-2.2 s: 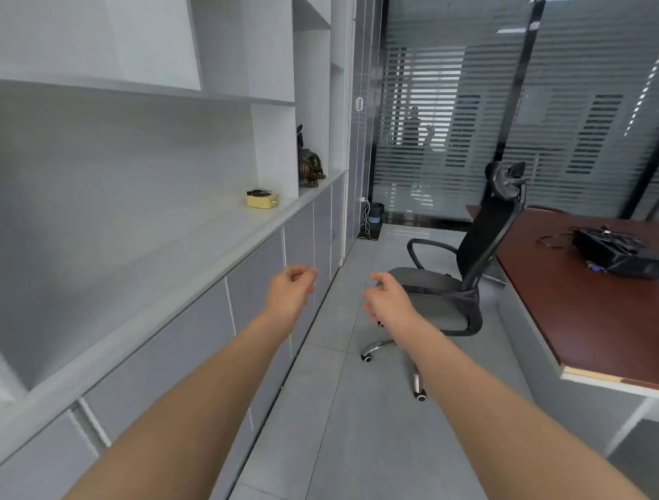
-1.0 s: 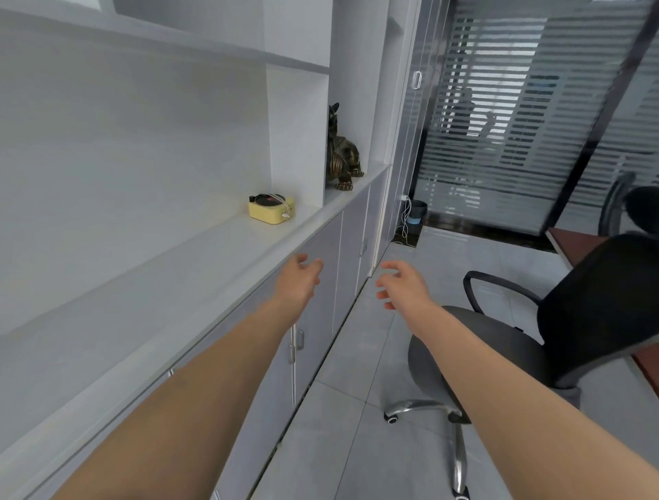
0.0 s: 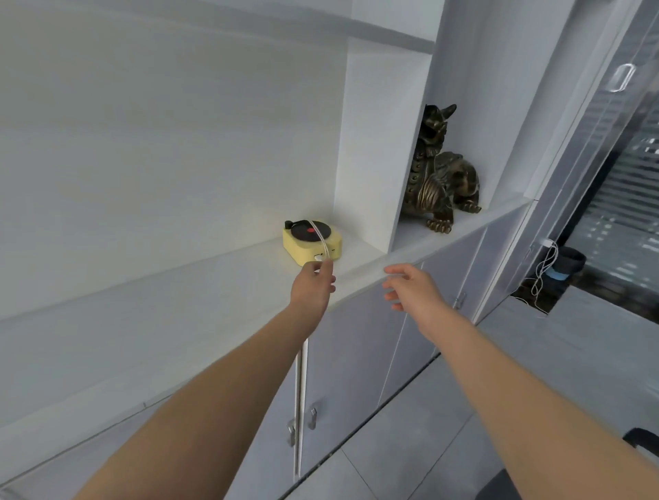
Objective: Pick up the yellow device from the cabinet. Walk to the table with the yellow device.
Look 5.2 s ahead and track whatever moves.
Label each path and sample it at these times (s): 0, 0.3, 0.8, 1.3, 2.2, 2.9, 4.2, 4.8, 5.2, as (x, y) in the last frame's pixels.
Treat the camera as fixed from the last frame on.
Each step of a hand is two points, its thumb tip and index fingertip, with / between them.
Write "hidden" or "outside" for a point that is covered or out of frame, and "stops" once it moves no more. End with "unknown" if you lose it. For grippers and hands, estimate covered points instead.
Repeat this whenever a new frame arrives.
yellow record-player-shaped speaker with white cord: (312, 242) (312, 242) (312, 242) (313, 242) (318, 238) (327, 224) (427, 255) (545, 263) (589, 264)
left hand: (328, 258)/(328, 265) (307, 228)/(308, 234) (290, 221)/(282, 230) (289, 239)/(279, 240) (298, 227)/(302, 237) (316, 218)/(326, 226) (424, 234)/(430, 243) (547, 244)/(547, 251) (589, 243)/(591, 251)
right hand: (391, 282)/(382, 269) (368, 239)/(358, 233) (342, 224)/(334, 227) (314, 214)/(320, 245) (313, 218)/(320, 239) (324, 208)/(329, 226) (430, 239)/(432, 255) (554, 244)/(554, 266) (597, 245)/(596, 265)

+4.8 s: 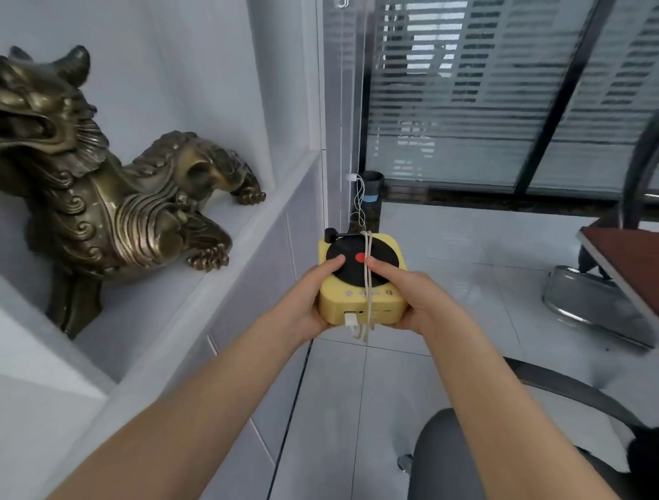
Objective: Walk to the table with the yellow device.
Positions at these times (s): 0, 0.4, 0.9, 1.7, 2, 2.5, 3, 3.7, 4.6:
yellow record-player-shaped speaker with white cord: (360, 278) (403, 240) (411, 193) (446, 149) (455, 139) (460, 123) (474, 116) (514, 106) (554, 96)
left hand: (350, 261)/(355, 267) (394, 220)/(399, 228) (404, 173)/(410, 183) (442, 133)/(446, 140) (451, 124)/(455, 132) (457, 110)/(460, 116) (471, 105)/(475, 110) (512, 94)/(515, 99) (553, 85)/(555, 89)
right hand: (358, 259)/(371, 275) (402, 220)/(409, 240) (410, 174)/(415, 194) (447, 133)/(451, 148) (455, 124)/(460, 139) (460, 110)/(464, 124) (474, 103)/(478, 113) (515, 94)/(518, 105) (555, 83)/(557, 96)

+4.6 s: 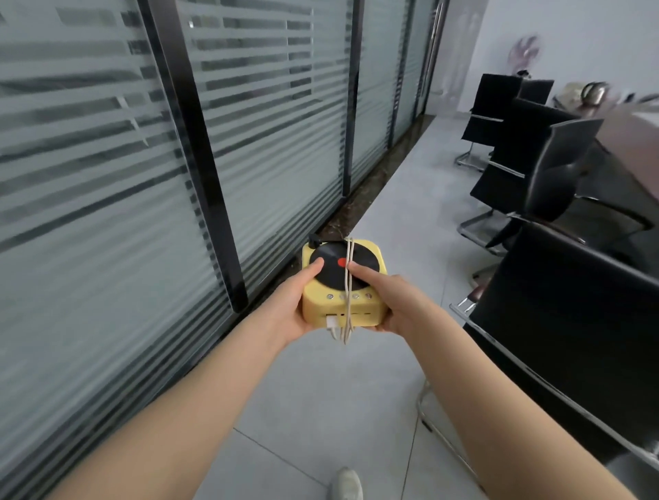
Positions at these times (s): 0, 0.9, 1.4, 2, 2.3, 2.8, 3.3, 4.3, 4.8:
yellow record-player-shaped speaker with white cord: (343, 283) (387, 169) (395, 142) (421, 120) (424, 115) (424, 105) (433, 100) (434, 85) (437, 81)
left hand: (328, 262)/(340, 269) (380, 156)/(385, 163) (390, 131)/(394, 137) (417, 111)/(421, 116) (420, 108)/(423, 113) (421, 98)/(423, 105) (430, 94)/(432, 97) (431, 80)/(434, 83) (435, 77)/(437, 79)
right hand: (339, 264)/(353, 281) (386, 155)/(392, 173) (395, 131)/(400, 145) (421, 111)/(425, 124) (424, 106)/(427, 119) (424, 97)/(427, 109) (433, 92)/(435, 104) (434, 79)/(435, 89) (436, 76)/(438, 84)

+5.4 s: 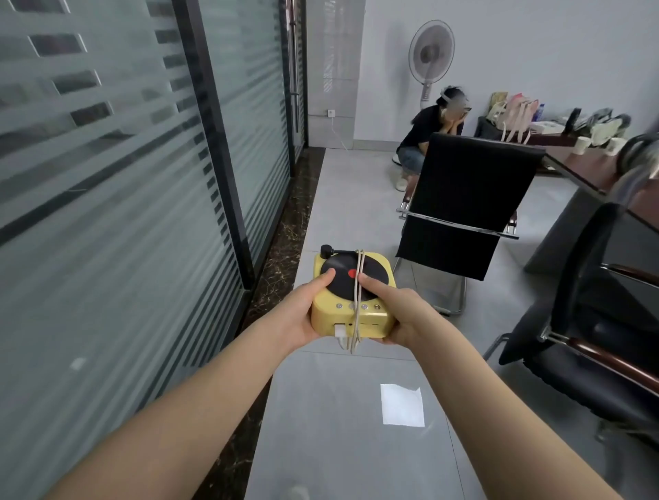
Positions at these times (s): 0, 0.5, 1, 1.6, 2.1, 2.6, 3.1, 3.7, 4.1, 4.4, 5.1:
yellow record-player-shaped speaker with white cord: (352, 294) (336, 208) (341, 172) (351, 144) (347, 125) (357, 117) (378, 105) (394, 101) (403, 98) (415, 98) (456, 100)
left hand: (340, 273)/(349, 283) (326, 191)/(335, 200) (333, 160)/(338, 167) (345, 134)/(350, 140) (342, 116)/(346, 122) (353, 110)/(357, 116) (374, 99)/(377, 104) (392, 95)/(395, 100) (403, 91)/(405, 96) (415, 92)/(417, 95) (458, 95)/(458, 98)
right hand: (350, 276)/(362, 294) (334, 193)/(344, 212) (338, 160)/(347, 178) (350, 134)/(356, 150) (347, 116)/(352, 131) (357, 108)/(361, 121) (378, 98)/(382, 110) (394, 93)/(397, 106) (404, 90)/(407, 104) (416, 91)/(418, 104) (458, 93)/(459, 106)

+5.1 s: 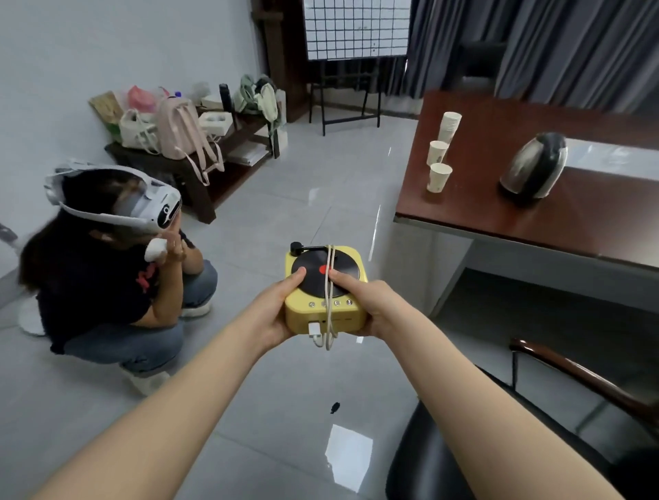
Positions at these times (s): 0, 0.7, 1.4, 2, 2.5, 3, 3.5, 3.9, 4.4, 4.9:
yellow record-player-shaped speaker with white cord: (325, 290) (336, 194) (357, 152) (359, 123) (359, 99) (369, 86) (387, 77) (398, 71) (417, 68) (456, 71)
left hand: (310, 270)/(322, 279) (327, 178)/(335, 186) (350, 139)/(356, 146) (354, 111)/(358, 120) (355, 89)/(359, 96) (366, 78)/(369, 83) (385, 69)/(387, 76) (397, 64)/(399, 70) (417, 60)/(420, 69) (457, 63)/(458, 70)
right hand: (320, 271)/(335, 291) (333, 178)/(342, 203) (354, 138)/(361, 160) (358, 110)/(364, 130) (358, 87)/(363, 106) (367, 75)/(371, 92) (386, 67)/(389, 83) (397, 61)/(400, 77) (418, 59)/(420, 73) (458, 61)/(458, 78)

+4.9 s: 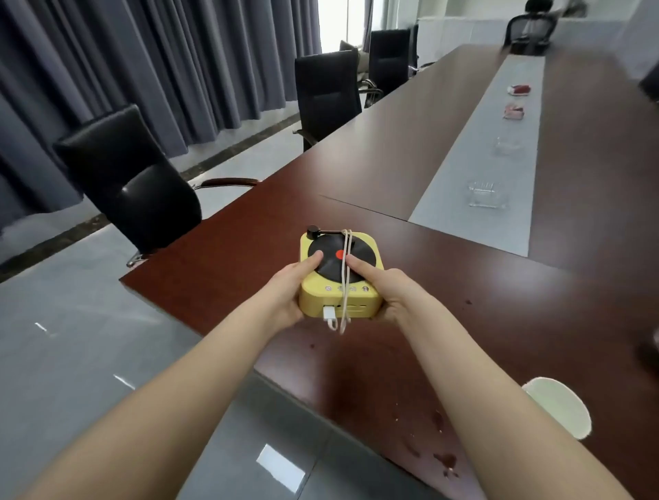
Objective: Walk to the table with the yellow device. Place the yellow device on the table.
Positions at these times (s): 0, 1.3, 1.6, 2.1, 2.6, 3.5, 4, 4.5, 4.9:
yellow record-player-shaped speaker with white cord: (341, 274) (436, 199) (442, 195) (445, 199) (443, 202) (439, 206) (440, 205) stops
left hand: (325, 256)/(335, 266) (430, 187)/(438, 198) (436, 184)/(443, 195) (436, 190)/(439, 197) (433, 193)/(435, 201) (434, 194)/(427, 195) (428, 183)/(425, 195) (433, 194)/(429, 198) (439, 189)/(428, 197)
right hand: (335, 255)/(345, 277) (437, 186)/(442, 208) (444, 182)/(447, 204) (446, 191)/(452, 206) (444, 188)/(448, 210) (443, 196)/(462, 213) (475, 189)/(472, 202) (472, 201)/(458, 208) (477, 204)/(460, 202)

